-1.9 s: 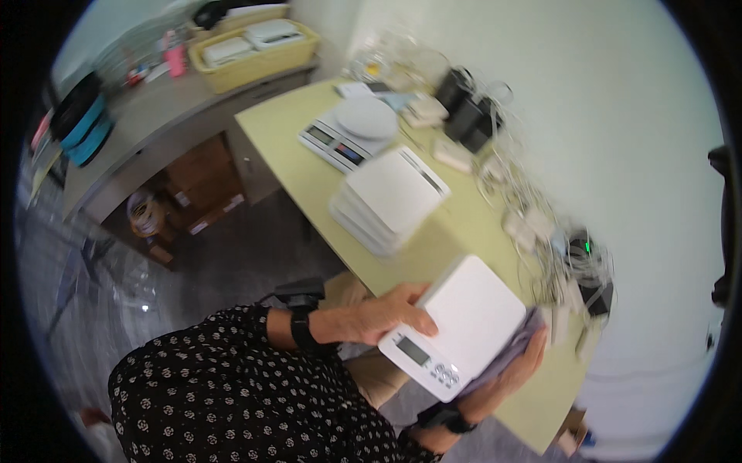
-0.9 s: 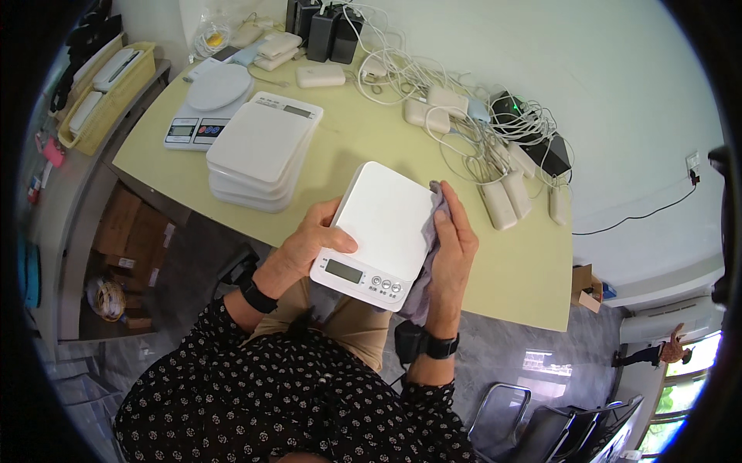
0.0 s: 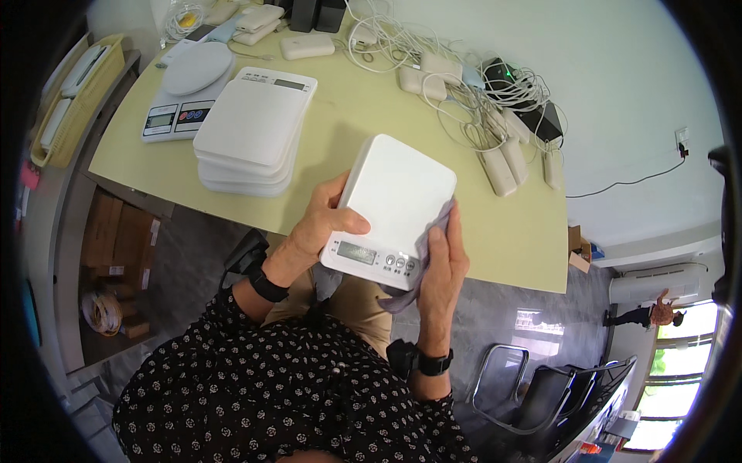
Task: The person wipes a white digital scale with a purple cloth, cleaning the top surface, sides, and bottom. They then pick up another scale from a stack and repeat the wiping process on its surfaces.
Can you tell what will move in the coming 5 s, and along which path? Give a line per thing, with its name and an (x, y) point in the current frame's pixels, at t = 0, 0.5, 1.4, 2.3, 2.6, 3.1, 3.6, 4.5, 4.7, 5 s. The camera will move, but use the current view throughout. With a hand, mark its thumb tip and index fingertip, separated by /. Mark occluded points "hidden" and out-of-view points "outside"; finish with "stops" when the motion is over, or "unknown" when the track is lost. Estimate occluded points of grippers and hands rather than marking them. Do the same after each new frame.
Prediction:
white digital scale: (391, 211) (393, 217) (376, 235) (436, 203) (457, 174) hidden hidden (420, 205) (395, 232) (378, 215)
purple cloth: (422, 257) (497, 259) (385, 200) (462, 227) (431, 180) hidden hidden (444, 251) (430, 253) (420, 240)
left hand: (363, 225)/(382, 181) (368, 230)/(386, 184) (371, 239)/(390, 179) (404, 216)/(389, 155) (126, 124)/(107, 98) (84, 148)/(55, 136) (84, 150)/(56, 139) (314, 188)/(284, 106) (393, 230)/(374, 165) (387, 202)/(361, 150)
right hand: (436, 231)/(450, 205) (533, 246)/(541, 218) (380, 216)/(380, 179) (458, 229)/(463, 207) (442, 216)/(458, 189) (410, 179)/(438, 151) (408, 180)/(440, 150) (447, 245)/(458, 212) (443, 231)/(438, 214) (426, 207)/(419, 198)

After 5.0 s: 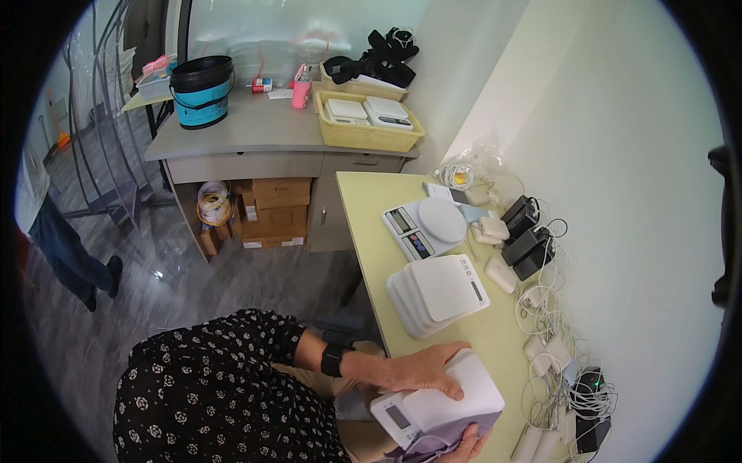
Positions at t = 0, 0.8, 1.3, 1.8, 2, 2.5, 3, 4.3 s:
white digital scale: (441, 403) (443, 391) (441, 398) (432, 403) (439, 395) (437, 407) (437, 409) (452, 439)
purple cloth: (441, 441) (435, 434) (411, 451) (468, 427) (423, 443) (432, 446) (412, 458) outside
left hand: (461, 397)/(474, 362) (438, 381)/(453, 370) (436, 383)/(451, 377) (434, 382)/(447, 381) (439, 374)/(452, 375) (435, 387)/(452, 385) (432, 390)/(449, 386) (465, 389)/(482, 394)
right hand: (469, 424)/(468, 420) (467, 424)/(488, 406) (436, 444)/(469, 429) (489, 420)/(506, 405) (460, 432)/(480, 417) (471, 437)/(487, 423) (444, 447)/(466, 437) outside/(491, 453)

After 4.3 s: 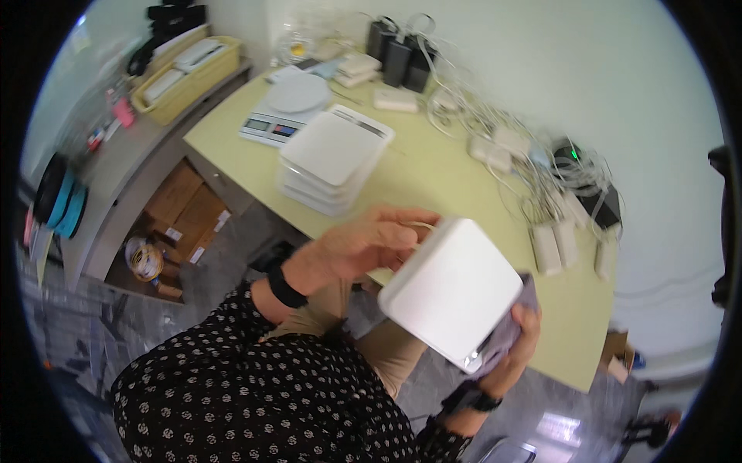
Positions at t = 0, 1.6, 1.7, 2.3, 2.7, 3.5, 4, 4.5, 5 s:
white digital scale: (452, 293) (454, 251) (454, 252) (451, 274) (451, 271) (452, 256) (451, 261) (455, 260) (452, 253)
purple cloth: (506, 330) (471, 298) (467, 302) (485, 311) (485, 308) (475, 298) (478, 307) (449, 323) (420, 334)
left hand: (410, 235)/(446, 226) (414, 241)/(431, 208) (413, 242)/(431, 208) (416, 266)/(440, 230) (412, 259)/(436, 223) (414, 243)/(428, 207) (416, 250)/(436, 216) (416, 249)/(433, 213) (412, 245)/(426, 207)
right hand: (515, 311)/(510, 279) (506, 269)/(513, 247) (505, 271)/(513, 249) (508, 283)/(526, 273) (487, 306)/(517, 287) (454, 308)/(473, 294) (500, 286)/(513, 270) (479, 300)/(501, 280) (452, 312)/(474, 291)

